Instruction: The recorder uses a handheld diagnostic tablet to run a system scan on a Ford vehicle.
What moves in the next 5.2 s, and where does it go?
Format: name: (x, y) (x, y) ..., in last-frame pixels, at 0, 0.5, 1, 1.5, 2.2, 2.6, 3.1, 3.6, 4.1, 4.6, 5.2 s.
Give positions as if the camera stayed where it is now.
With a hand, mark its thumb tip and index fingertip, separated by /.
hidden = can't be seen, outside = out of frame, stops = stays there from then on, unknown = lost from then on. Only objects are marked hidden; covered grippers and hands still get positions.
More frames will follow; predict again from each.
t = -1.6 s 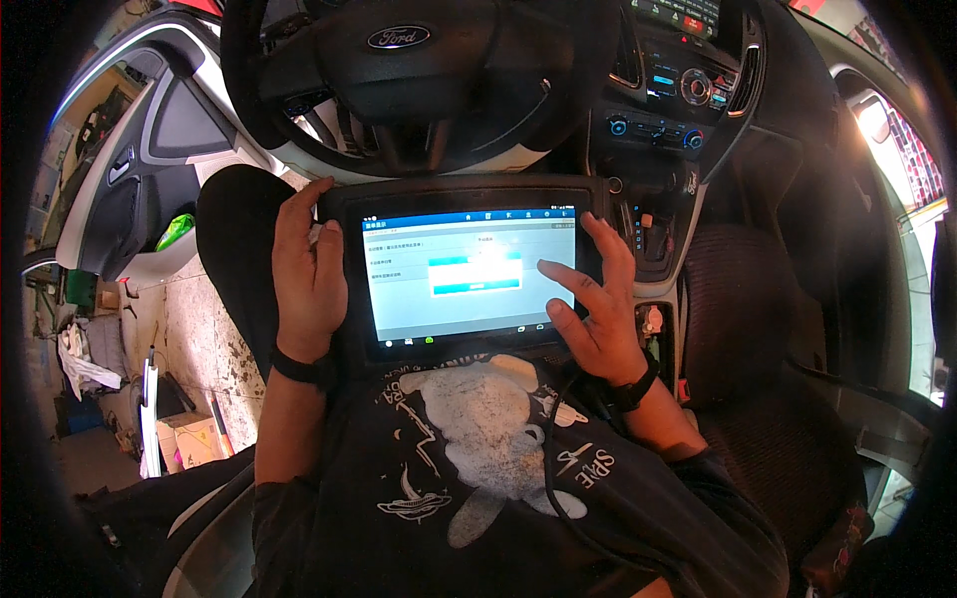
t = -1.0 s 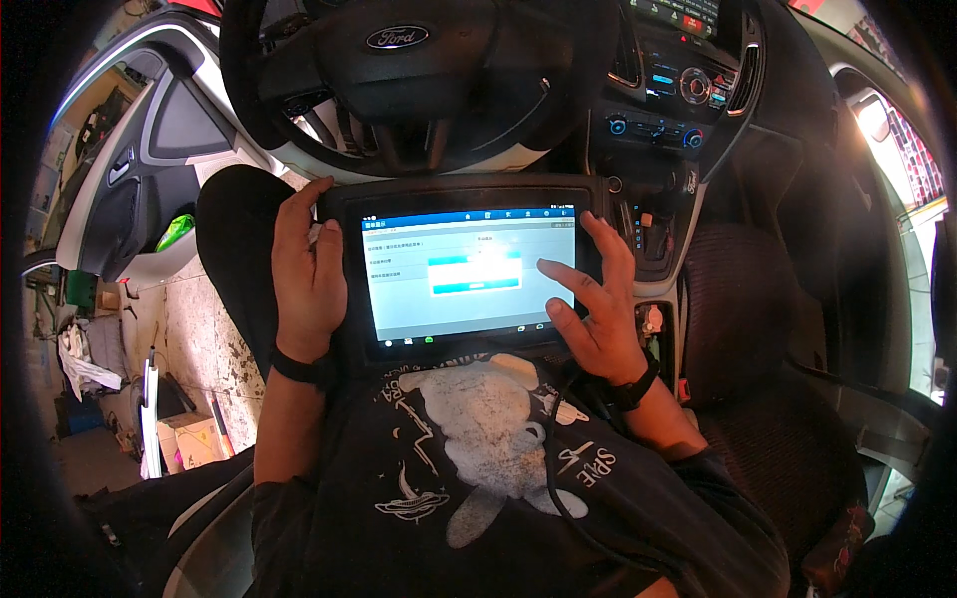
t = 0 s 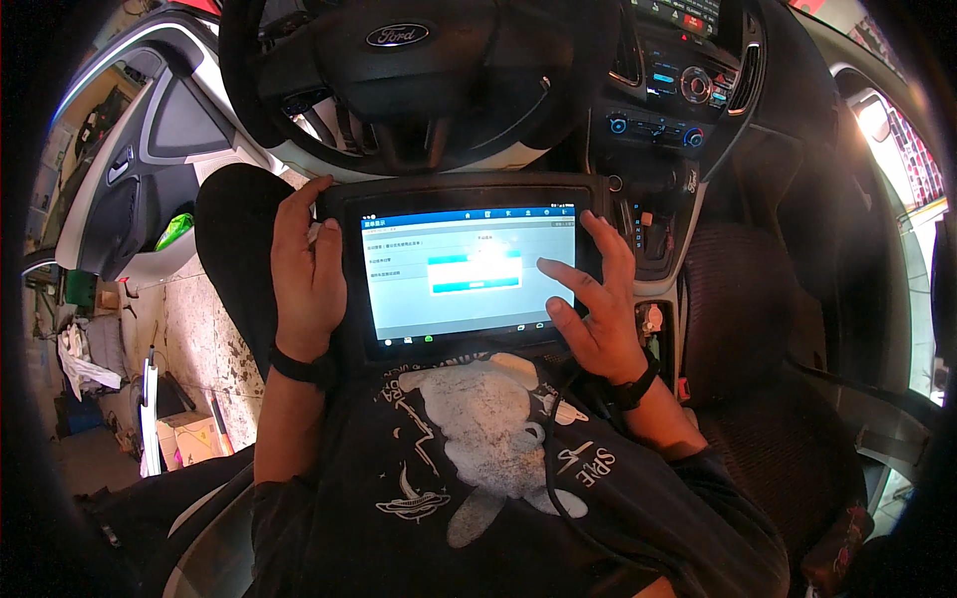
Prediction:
left hand: (326, 221)/(326, 181) (327, 223)/(325, 181) (326, 223)/(325, 180) (325, 222)/(327, 179) (327, 220)/(327, 180) (325, 223)/(325, 180) (325, 221)/(327, 180) (325, 221)/(326, 180) (328, 222)/(326, 178) (326, 221)/(326, 179) (345, 237)/(327, 180)

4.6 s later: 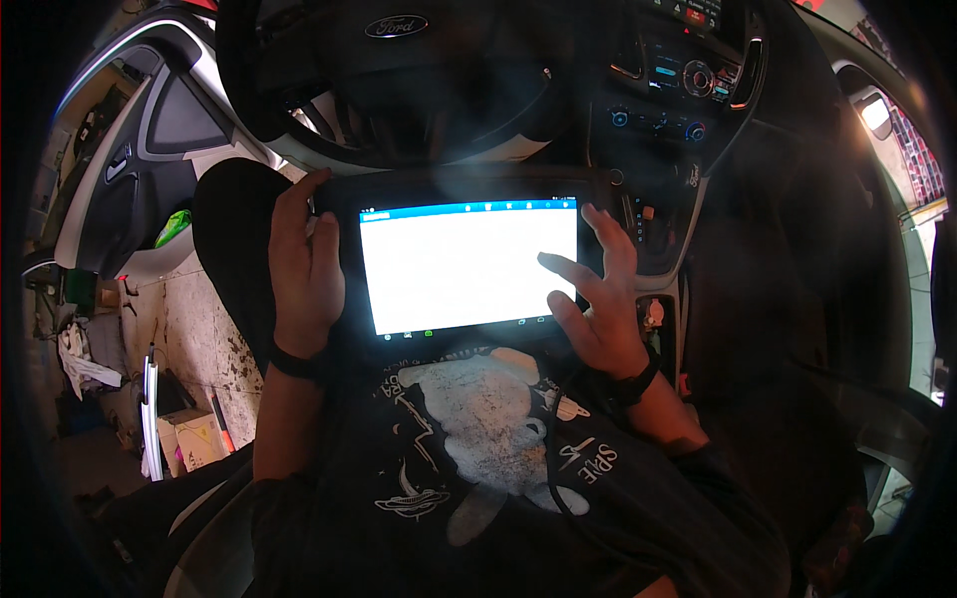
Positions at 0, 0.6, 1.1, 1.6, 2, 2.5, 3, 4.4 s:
left hand: (324, 216)/(323, 173) (343, 231)/(325, 174) (366, 243)/(323, 171) (353, 229)/(321, 171) (350, 229)/(321, 170) (350, 228)/(322, 170) (332, 214)/(321, 169) (335, 212)/(326, 171)
right hand: (549, 295)/(545, 258) (551, 293)/(548, 258) (572, 286)/(575, 240) (573, 297)/(577, 233) (567, 303)/(578, 226) (553, 310)/(579, 220) (553, 304)/(578, 221) (552, 297)/(579, 222)

